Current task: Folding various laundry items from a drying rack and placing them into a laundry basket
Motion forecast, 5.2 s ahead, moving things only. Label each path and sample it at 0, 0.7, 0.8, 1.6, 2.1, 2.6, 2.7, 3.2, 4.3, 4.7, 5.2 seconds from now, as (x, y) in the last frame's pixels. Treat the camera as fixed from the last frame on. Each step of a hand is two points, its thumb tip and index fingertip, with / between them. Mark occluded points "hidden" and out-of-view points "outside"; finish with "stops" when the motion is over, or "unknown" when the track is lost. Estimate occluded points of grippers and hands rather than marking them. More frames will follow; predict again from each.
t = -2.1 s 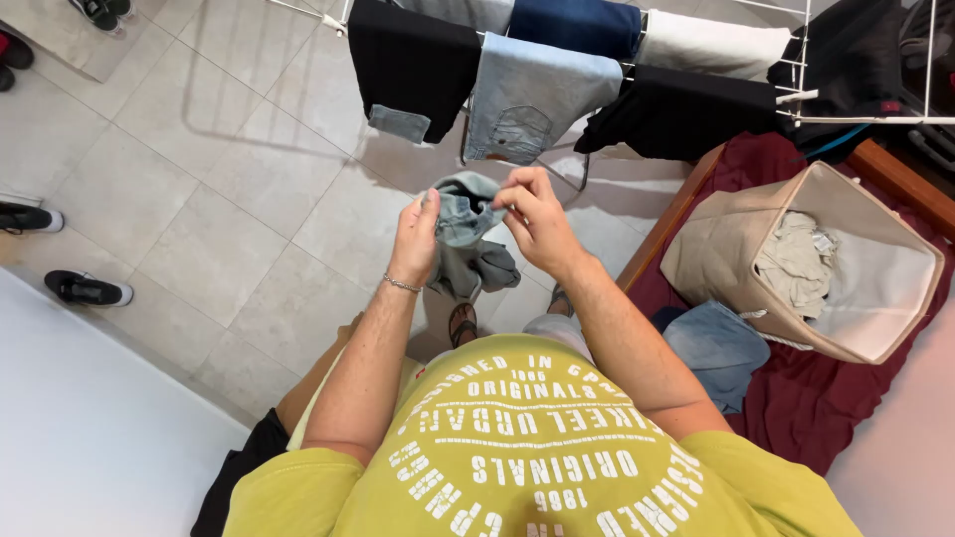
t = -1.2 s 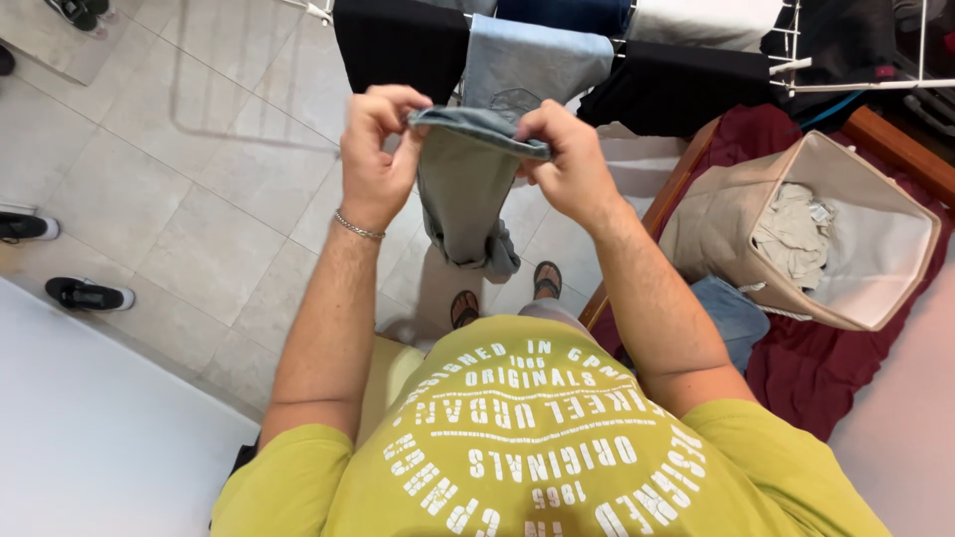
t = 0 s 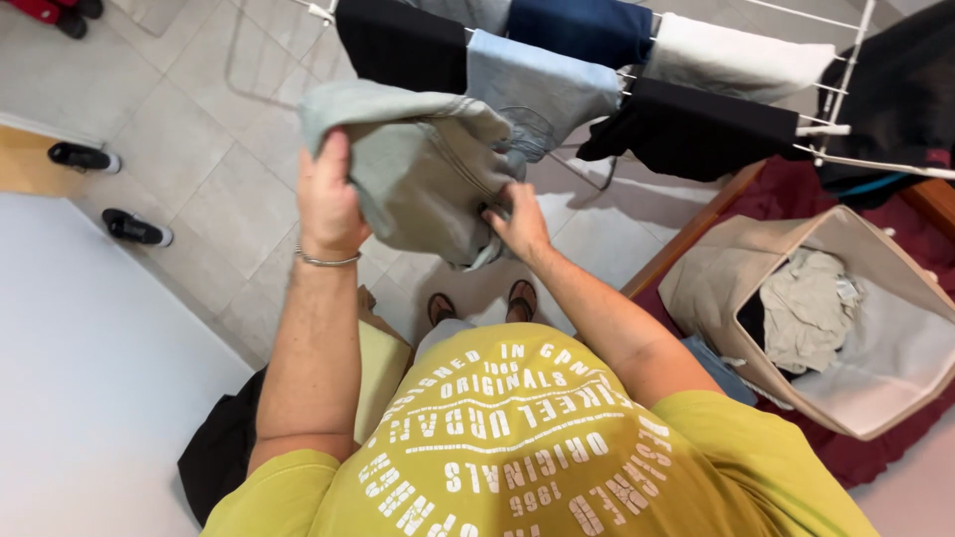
light grey-blue inside-out jeans: (425, 172) (405, 204) (423, 199) (527, 237) (531, 233) (514, 226) (511, 227) (512, 230) (517, 241) (516, 235) (514, 232)
left hand: (349, 131)/(359, 109) (334, 137)/(334, 143) (394, 159)/(390, 167) (467, 217)/(454, 214) (511, 185)/(511, 197) (492, 202)/(488, 203) (492, 200)/(496, 196) (500, 196)/(502, 183) (502, 206)/(512, 185) (500, 197)/(508, 179) (505, 200)/(503, 184)
right hand: (488, 215)/(503, 198) (505, 220)/(501, 224) (507, 216)/(503, 222) (567, 155)/(553, 176) (547, 159)/(541, 171) (522, 179)/(528, 171) (521, 180)/(526, 173) (510, 187)/(521, 171) (512, 198)/(518, 180) (516, 186)/(524, 171) (507, 189)/(519, 172)

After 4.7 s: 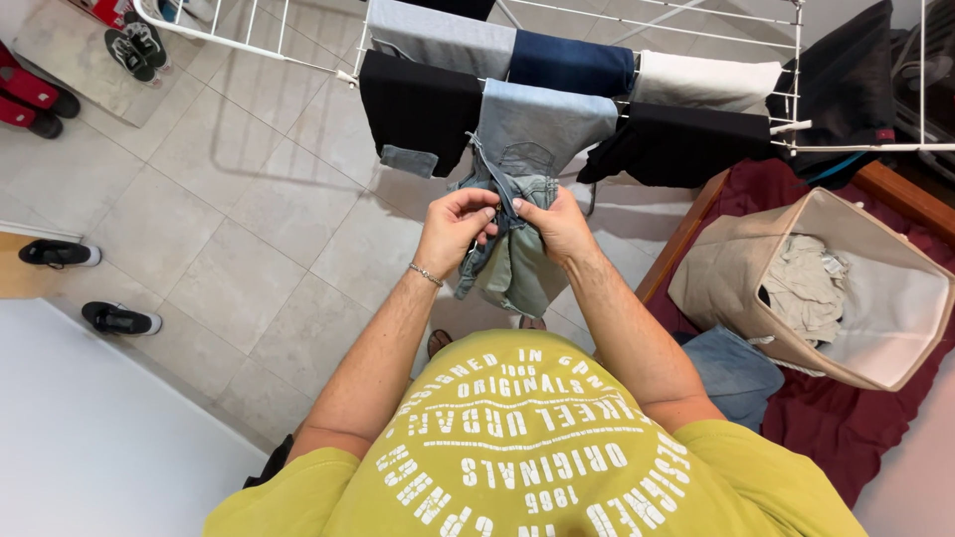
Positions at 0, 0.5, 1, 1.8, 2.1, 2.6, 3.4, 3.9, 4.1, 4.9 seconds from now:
light grey-blue inside-out jeans: (510, 246) (508, 244) (507, 244) (517, 217) (529, 215) (531, 220) (460, 270) (466, 263) (471, 263) (482, 267)
left hand: (491, 213)/(497, 196) (496, 216)/(492, 201) (498, 215)/(496, 202) (487, 227)/(488, 212) (467, 234)/(465, 219) (482, 216)/(477, 204) (452, 200)/(454, 193) (471, 208)/(464, 208) (477, 223)/(468, 216) (488, 209)/(487, 207)
right hand: (505, 199)/(511, 185) (497, 203)/(507, 186) (498, 203)/(507, 186) (534, 171)/(542, 169) (573, 154)/(572, 162) (589, 153)/(594, 150) (505, 217)/(487, 192) (494, 215)/(479, 210) (495, 214)/(483, 209) (490, 218)/(494, 202)

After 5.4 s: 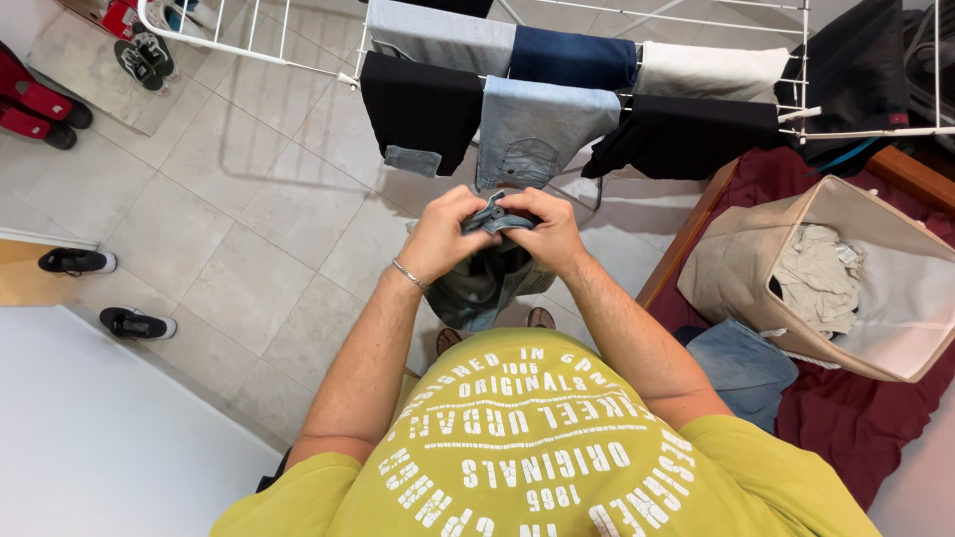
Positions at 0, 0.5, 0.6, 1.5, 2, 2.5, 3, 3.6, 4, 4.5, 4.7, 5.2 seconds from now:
light grey-blue inside-out jeans: (486, 268) (491, 272) (491, 273) (503, 231) (499, 225) (497, 225) (513, 222) (547, 230) (528, 261) (514, 228) (520, 215) (532, 190)
left hand: (494, 231)/(491, 214) (495, 229)/(492, 227) (497, 236)/(493, 230) (431, 235)/(422, 235) (448, 178)/(424, 201) (375, 198)/(369, 205) (376, 215)/(372, 224) (401, 246)/(427, 241) (514, 224)/(530, 220) (508, 216)/(491, 196) (488, 227)/(465, 223) (473, 244)/(464, 240)
right hand: (498, 221)/(499, 201) (499, 213)/(494, 213) (498, 215)/(494, 215) (556, 160)/(542, 164) (578, 206)/(571, 168) (640, 203)/(631, 177) (655, 171)/(650, 150) (670, 168)/(671, 139) (540, 194)/(527, 185) (515, 201)/(526, 189) (514, 183)/(522, 163) (555, 132)/(556, 136)

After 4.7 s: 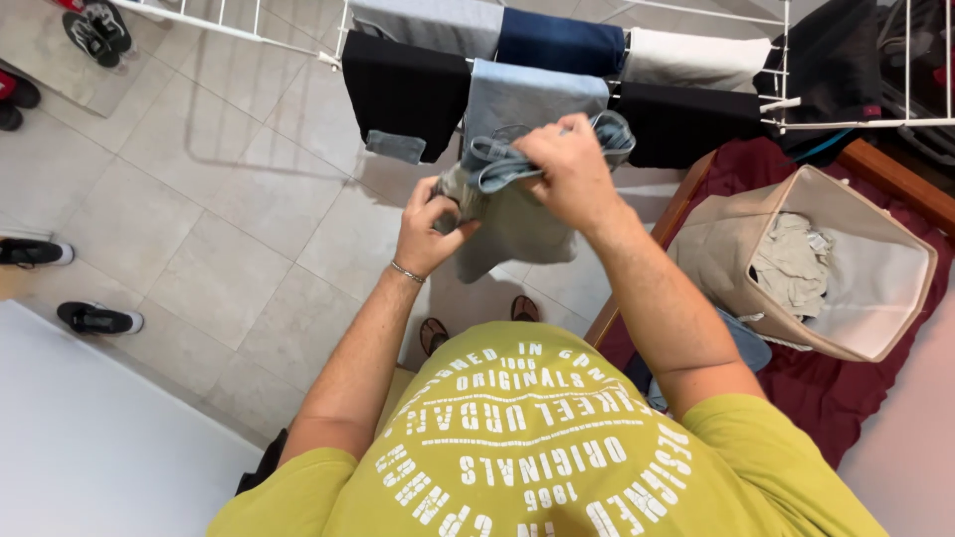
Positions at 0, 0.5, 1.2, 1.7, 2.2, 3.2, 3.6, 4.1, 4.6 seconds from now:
light grey-blue inside-out jeans: (510, 206) (522, 180) (538, 191) (479, 224) (462, 253) (497, 261) (479, 244) (467, 247) (475, 244)
left hand: (477, 218)/(453, 214) (458, 236)/(449, 232) (418, 206)/(417, 217) (437, 153)/(455, 153) (443, 195)/(458, 205) (448, 229)/(451, 229) (455, 231)/(447, 223) (430, 221)/(424, 213) (418, 247)/(429, 243)
right hand: (505, 173)/(514, 152) (561, 118)/(561, 122) (708, 155)/(716, 164) (542, 231)/(536, 248) (521, 215)/(482, 214) (503, 230)/(503, 209) (504, 220)/(503, 196) (491, 229)/(489, 215) (515, 230)/(511, 194)

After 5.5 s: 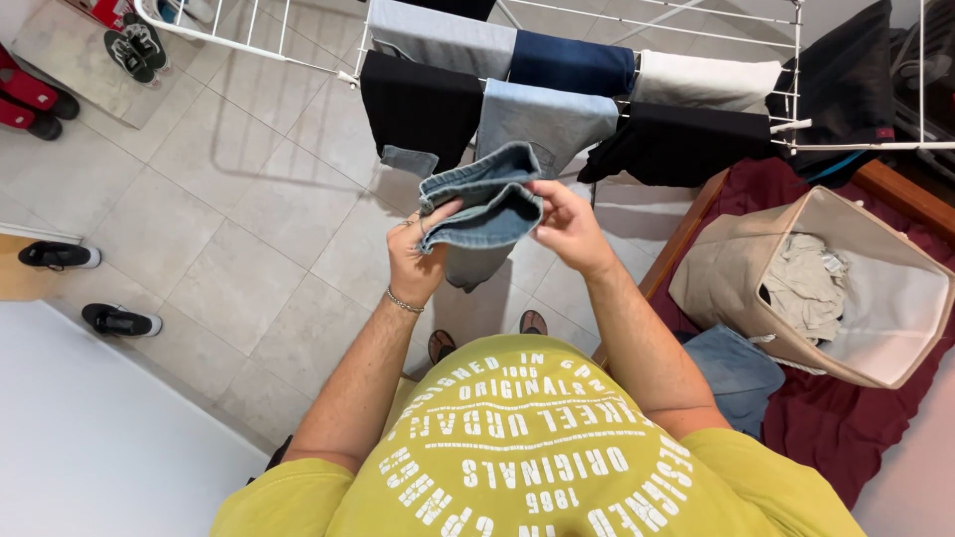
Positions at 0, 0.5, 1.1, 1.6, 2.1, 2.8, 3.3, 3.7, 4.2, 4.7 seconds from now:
light grey-blue inside-out jeans: (480, 216) (475, 232) (464, 281) (459, 257) (601, 153) outside outside outside outside outside
left hand: (456, 221)/(464, 206) (452, 229)/(454, 222) (461, 259)/(463, 259) (440, 274)/(432, 241) (388, 260)/(376, 243) outside outside outside outside outside
right hand: (530, 217)/(519, 181) (498, 213)/(506, 201) (491, 280)/(464, 191) (460, 281)/(457, 243) (717, 103)/(689, 74) (705, 57)/(693, 43) (650, 39)/(651, 22) (555, 54)/(567, 59) (550, 57)/(563, 63) outside

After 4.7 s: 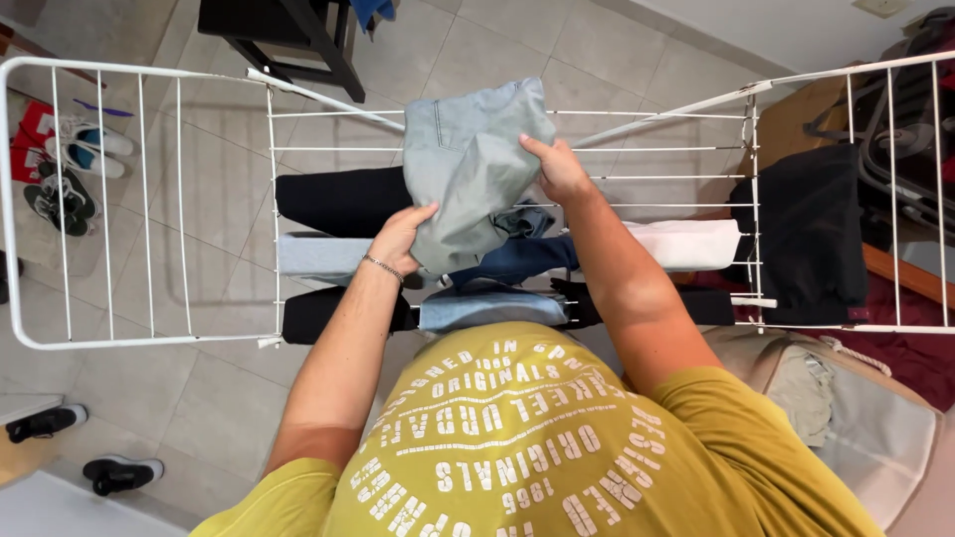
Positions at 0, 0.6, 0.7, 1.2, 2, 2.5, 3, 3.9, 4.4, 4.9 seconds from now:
light grey-blue inside-out jeans: (475, 179) (480, 173) (478, 166) (528, 148) (538, 208) (514, 219) (508, 218) (508, 202) (507, 202) (499, 197)
left hand: (441, 206)/(438, 208) (450, 204)/(466, 203) (453, 215)/(459, 209) (429, 126)/(430, 111) (483, 269)/(481, 260) (471, 278)/(471, 276) (452, 223)/(459, 228) (437, 181)/(441, 192) (448, 187)/(451, 196) (452, 205)/(448, 202)
right hand: (513, 131)/(518, 131) (564, 122)/(536, 126) (546, 132)/(534, 134) (686, 113)/(602, 81) (592, 196)/(600, 185) (484, 190)/(490, 166) (540, 177)/(549, 163) (593, 181)/(571, 181) (575, 186)/(574, 183) (547, 196)/(550, 200)

